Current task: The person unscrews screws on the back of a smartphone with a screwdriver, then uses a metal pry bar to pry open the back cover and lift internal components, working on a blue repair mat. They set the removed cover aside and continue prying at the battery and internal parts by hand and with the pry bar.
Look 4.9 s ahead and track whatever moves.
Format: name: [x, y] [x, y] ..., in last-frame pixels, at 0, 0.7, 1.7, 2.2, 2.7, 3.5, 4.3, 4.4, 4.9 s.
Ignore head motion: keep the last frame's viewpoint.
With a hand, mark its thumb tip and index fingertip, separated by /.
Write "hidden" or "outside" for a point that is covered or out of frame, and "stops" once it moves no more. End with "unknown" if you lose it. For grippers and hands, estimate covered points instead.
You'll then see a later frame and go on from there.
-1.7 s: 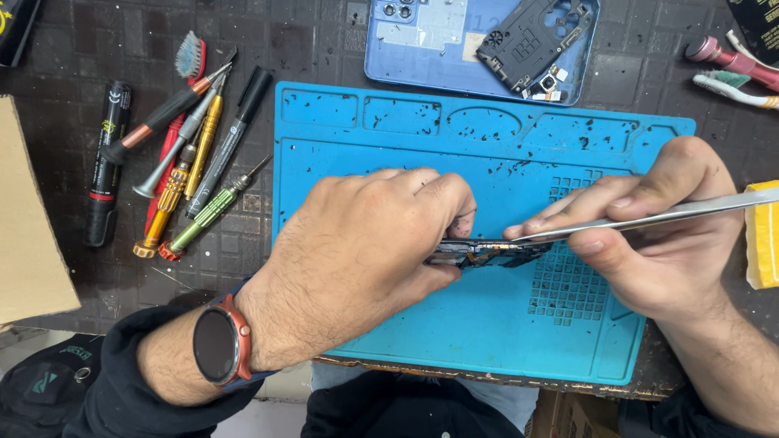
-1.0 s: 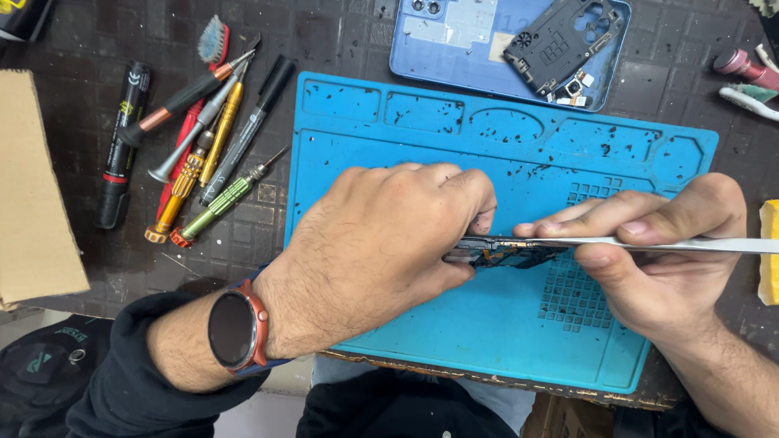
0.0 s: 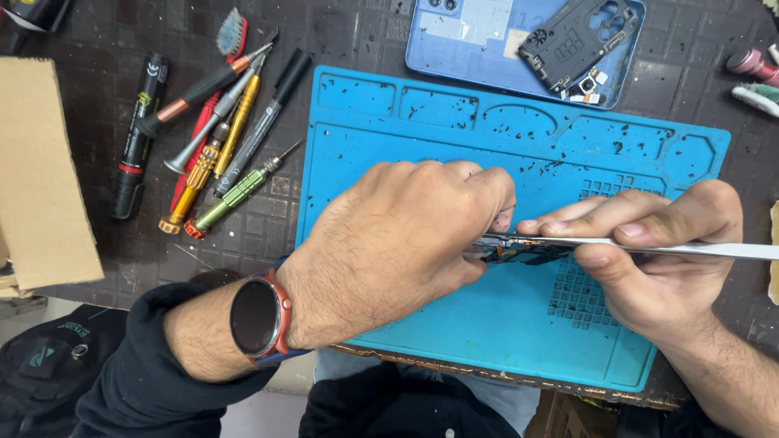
opened black smartphone: [484, 248] [482, 247] [478, 244] [472, 236] [467, 229] [465, 230] [465, 229] stops
long metal tweezers: [651, 248] [647, 243] [649, 241] [657, 221] [649, 209] [648, 240] [650, 203] stops
left hand: [477, 257]/[480, 220] [474, 248]/[476, 217] [473, 241]/[471, 208] [472, 261]/[472, 204] [471, 255]/[470, 194] [471, 255]/[466, 195] [468, 258]/[463, 199] [468, 255]/[463, 195] [469, 254]/[462, 188]
right hand: [597, 242]/[643, 220] [588, 238]/[638, 217] [573, 232]/[623, 216] [570, 222]/[610, 207] [573, 215]/[612, 200] [570, 228]/[623, 224] [588, 207]/[628, 194] [598, 200]/[636, 185] [604, 199]/[646, 189]

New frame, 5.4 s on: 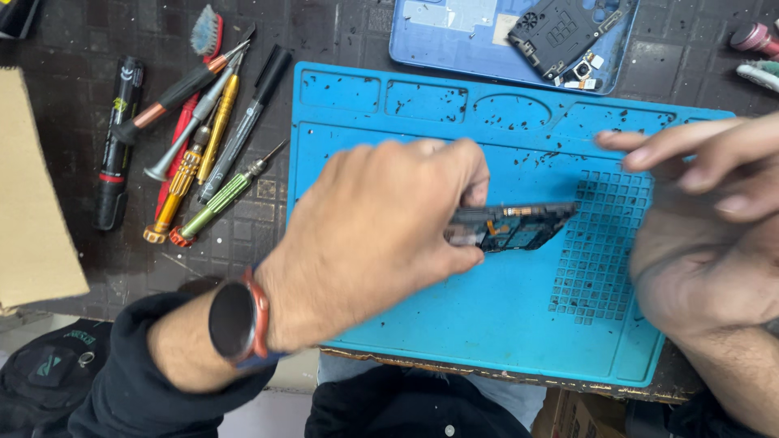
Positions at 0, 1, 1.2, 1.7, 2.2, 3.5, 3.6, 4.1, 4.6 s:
opened black smartphone: [469, 227] [487, 239] stops
long metal tweezers: [634, 222] [588, 267] [569, 241] [567, 238] [581, 234] [617, 235] [620, 232] [651, 228] [682, 219]
small orange flex cable: [519, 211] hidden hidden hidden hidden [556, 236] [558, 236] [573, 233] [589, 235]
left hand: [475, 251]/[462, 192] [488, 261]/[476, 214] [488, 261]/[474, 214] [487, 262]/[477, 212] [488, 262]/[476, 211] [489, 264]/[477, 209] [489, 263]/[478, 206] stops
right hand: [673, 185]/[680, 163] [549, 238]/[581, 233] [551, 236]/[582, 223] [560, 237]/[580, 218] [559, 232]/[580, 214] [573, 232]/[598, 235] [576, 229]/[598, 233] [583, 228]/[607, 227] [606, 230]/[629, 225]

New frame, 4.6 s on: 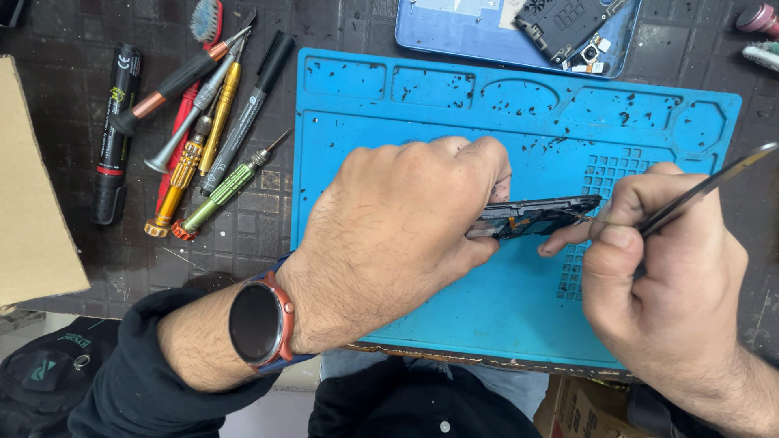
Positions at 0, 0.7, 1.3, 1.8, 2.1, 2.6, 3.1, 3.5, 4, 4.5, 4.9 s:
opened black smartphone: [487, 223] [482, 202] [470, 197] stops
long metal tweezers: [682, 202] [752, 208] [678, 201] [628, 281] [616, 276] [621, 275] [604, 265] [601, 261] [615, 251] [635, 333] [616, 340]
small orange flex cable: [589, 220] [663, 207] [587, 215] [579, 239] [572, 242] [579, 245] [577, 244] [570, 243] [569, 234] [593, 253] [582, 254]
left hand: [488, 249]/[480, 189] [490, 239]/[488, 165] [561, 219]/[577, 193] [569, 235]/[564, 220] [564, 232]/[557, 217] [563, 247]/[560, 229] [560, 246]/[554, 229] [563, 227]/[556, 217] [468, 69]/[478, 105] [587, 239]/[575, 239] [574, 248]/[563, 246]
right hand: [606, 215]/[628, 209] [685, 209]/[687, 216] [615, 212]/[639, 201] [591, 221]/[621, 217] [590, 224]/[614, 214] [590, 227]/[618, 218] [583, 232]/[602, 222] [585, 232]/[601, 221] [584, 224]/[612, 215] [581, 265]/[627, 246] [572, 275]/[611, 251]

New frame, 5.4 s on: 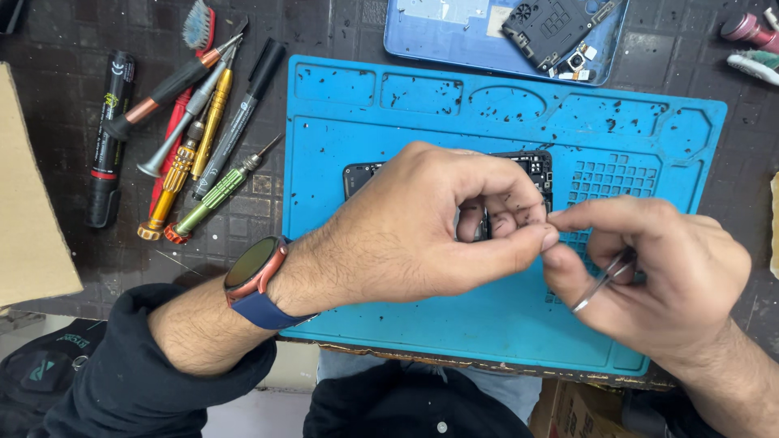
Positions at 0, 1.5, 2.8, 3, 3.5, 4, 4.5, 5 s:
long metal tweezers: [611, 274] [635, 275] [600, 277] [597, 268] [636, 204] [663, 171] [710, 169] [673, 200]
small orange flex cable: [549, 223] [562, 197] [555, 214] [554, 216] [549, 232] [545, 216] [539, 197] [559, 205]
left hand: [548, 247]/[537, 235] [539, 219]/[538, 200] [523, 234]/[535, 209] [525, 231]/[531, 209] [528, 243]/[505, 237] [518, 227]/[497, 224] [523, 212]/[496, 212] [535, 222]/[525, 211]
right hand: [546, 241]/[581, 214] [567, 221]/[588, 198] [556, 226]/[576, 217] [557, 220]/[574, 221] [566, 237]/[567, 229] [606, 234]/[602, 225] [672, 213]/[697, 240] [581, 219]/[596, 172]

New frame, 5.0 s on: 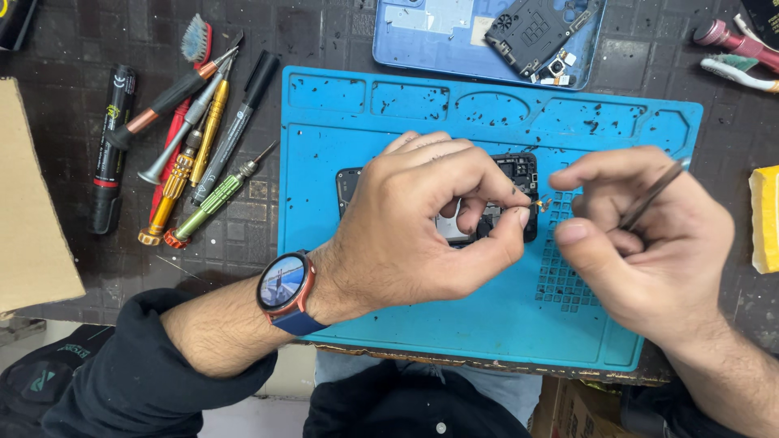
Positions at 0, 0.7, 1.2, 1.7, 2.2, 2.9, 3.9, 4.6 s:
opened black smartphone: [441, 207] [441, 207] [441, 207] [441, 207] [441, 207] [441, 207] [448, 202] [449, 228]
long metal tweezers: [649, 198] [638, 211] [611, 341] [603, 330] [615, 277] [631, 260] [732, 152] [666, 141]
small orange flex cable: [539, 204] [539, 217] [542, 241] [544, 234] [440, 38] hidden [415, 46] [415, 46]
left hand: [517, 221]/[506, 211] [524, 237]/[514, 227] [515, 239]/[520, 232] [524, 232]/[515, 229] [417, 39]/[416, 32] [414, 48]/[409, 52] [494, 225]/[474, 145] [447, 283]/[481, 184]
right hand: [563, 218]/[576, 173] [553, 220]/[564, 202] [551, 244]/[566, 236] [551, 239]/[562, 228] [561, 222]/[592, 207] [583, 208]/[615, 191] [664, 171]/[664, 153] [586, 162]/[634, 134]

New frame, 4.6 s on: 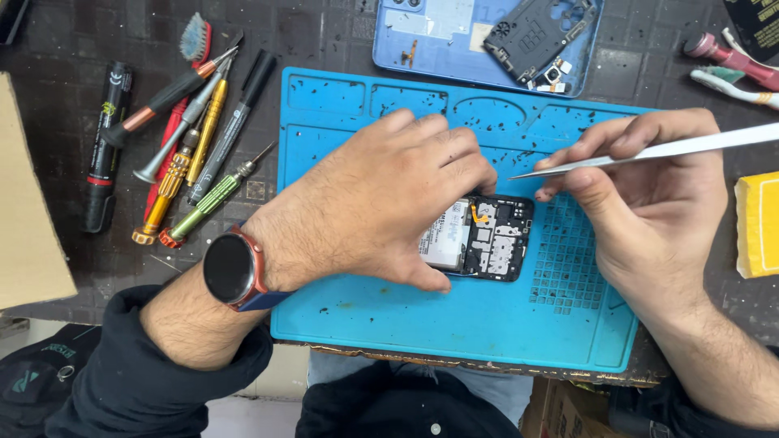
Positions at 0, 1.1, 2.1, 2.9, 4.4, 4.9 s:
long metal tweezers: [651, 152] [625, 177] [621, 190] [615, 213] [609, 188] [610, 191]
left hand: [438, 288]/[472, 191] [443, 281]/[443, 195] [440, 279]/[446, 197] [443, 280]/[447, 196] [443, 277]/[448, 190] [443, 275]/[447, 189]
right hand: [575, 170]/[621, 144] [542, 198]/[583, 177] [535, 204]/[580, 187] [533, 207]/[578, 195] [535, 196]/[578, 184] [533, 198]/[574, 184]

